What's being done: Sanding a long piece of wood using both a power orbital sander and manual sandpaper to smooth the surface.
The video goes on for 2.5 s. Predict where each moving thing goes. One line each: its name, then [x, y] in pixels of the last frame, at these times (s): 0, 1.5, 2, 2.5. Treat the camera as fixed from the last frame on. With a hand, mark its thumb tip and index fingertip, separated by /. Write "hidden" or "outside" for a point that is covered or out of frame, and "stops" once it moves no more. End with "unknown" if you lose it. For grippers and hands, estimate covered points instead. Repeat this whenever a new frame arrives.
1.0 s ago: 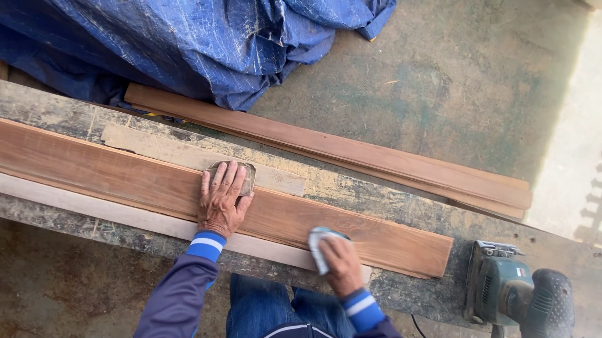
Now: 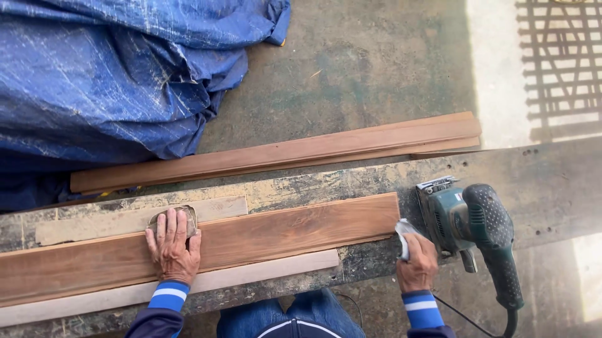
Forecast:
folded pale blue sandpaper: [405, 238] [311, 240] [335, 241] [290, 230]
right hand: [405, 245]/[402, 231] [304, 244]/[310, 235] [331, 244]/[336, 234] [295, 231]/[295, 222]

